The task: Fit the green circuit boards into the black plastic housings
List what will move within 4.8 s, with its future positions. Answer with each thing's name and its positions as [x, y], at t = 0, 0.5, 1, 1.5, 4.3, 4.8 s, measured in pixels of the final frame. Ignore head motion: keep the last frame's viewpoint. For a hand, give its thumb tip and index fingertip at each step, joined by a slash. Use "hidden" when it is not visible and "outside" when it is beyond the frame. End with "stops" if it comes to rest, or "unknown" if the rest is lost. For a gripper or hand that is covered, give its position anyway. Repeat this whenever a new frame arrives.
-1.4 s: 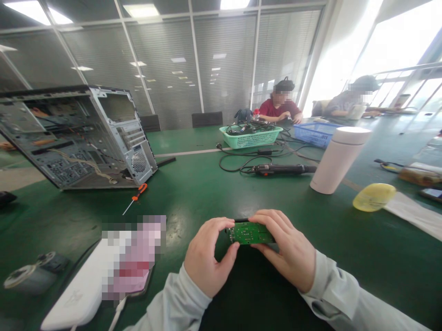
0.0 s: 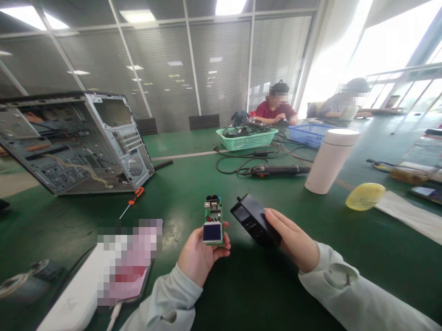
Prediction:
black plastic housing: [256, 222] [289, 215] hidden hidden [386, 230] hidden
left hand: [210, 224]/[227, 225] [208, 223]/[226, 224] [208, 223]/[226, 225] [208, 219]/[215, 219] stops
right hand: [262, 208]/[255, 215] [294, 208]/[276, 216] unknown

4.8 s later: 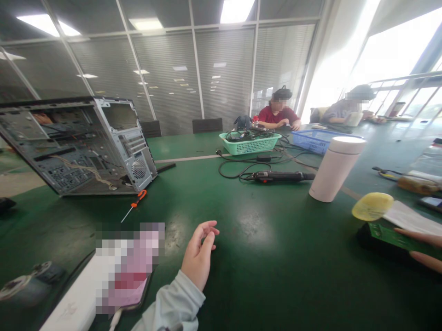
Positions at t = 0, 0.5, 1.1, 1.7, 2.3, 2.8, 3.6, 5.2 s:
green circuit board with display: hidden hidden hidden [248, 230] [248, 242] [241, 244] [216, 228] [216, 228]
black plastic housing: hidden hidden [245, 244] [250, 236] [251, 244] [261, 244] [266, 230] [388, 246]
left hand: [214, 230]/[216, 225] [215, 232]/[217, 225] [215, 234]/[224, 233] [220, 239]/[219, 220] [227, 245]/[229, 235] [235, 252]/[231, 233] [214, 230]/[232, 232] [214, 230]/[231, 231]

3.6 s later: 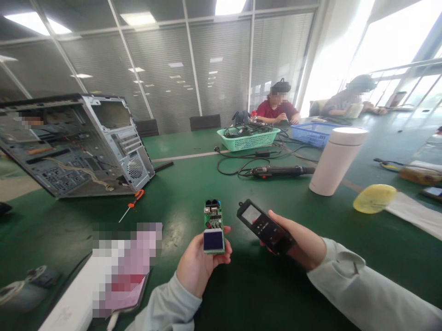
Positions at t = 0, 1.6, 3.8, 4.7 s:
green circuit board with display: [213, 227] [214, 227] [215, 224] [223, 226]
black plastic housing: [265, 227] [434, 255] stops
right hand: [264, 209]/[255, 226] [369, 240]/[367, 206] [358, 232]/[351, 204] [267, 237]/[256, 228]

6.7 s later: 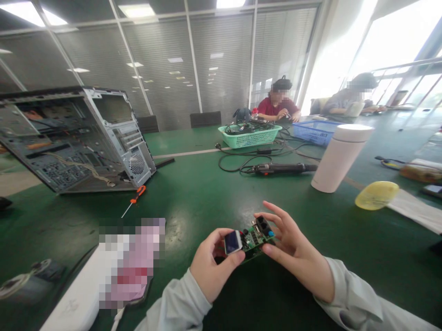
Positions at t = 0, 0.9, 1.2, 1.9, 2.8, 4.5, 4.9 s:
green circuit board with display: [249, 239] [254, 260] [251, 259] [250, 257] [254, 256] hidden hidden
left hand: [245, 252]/[237, 238] [229, 233]/[238, 230] [234, 241]/[243, 229] [252, 282]/[240, 228] [260, 300]/[236, 226] [232, 247]/[230, 224] [233, 251]/[232, 226]
right hand: [264, 244]/[264, 208] [267, 255]/[251, 249] [268, 254]/[246, 241] [259, 257]/[255, 221] [261, 240]/[249, 224] unknown

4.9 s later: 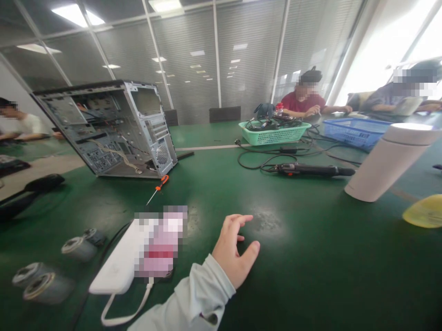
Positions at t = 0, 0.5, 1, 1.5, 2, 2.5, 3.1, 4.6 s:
green circuit board with display: hidden hidden [316, 233] [267, 231] [268, 232] [268, 232] [272, 230] [237, 215]
black plastic housing: hidden hidden [317, 237] [270, 243] [279, 228] [271, 234] [275, 232] [280, 230]
left hand: [255, 246]/[254, 220] [256, 247]/[254, 220] [258, 240]/[252, 217] [249, 227]/[255, 227] [241, 218]/[249, 216] [253, 237]/[251, 219] [254, 236]/[253, 223] [233, 212]/[246, 217]

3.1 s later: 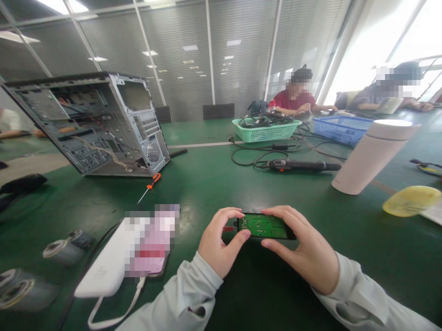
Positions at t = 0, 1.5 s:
green circuit board with display: [262, 225] [229, 212]
left hand: [245, 232]/[244, 219] [224, 209]/[238, 214]
right hand: [263, 236]/[263, 214] [268, 227]/[267, 213]

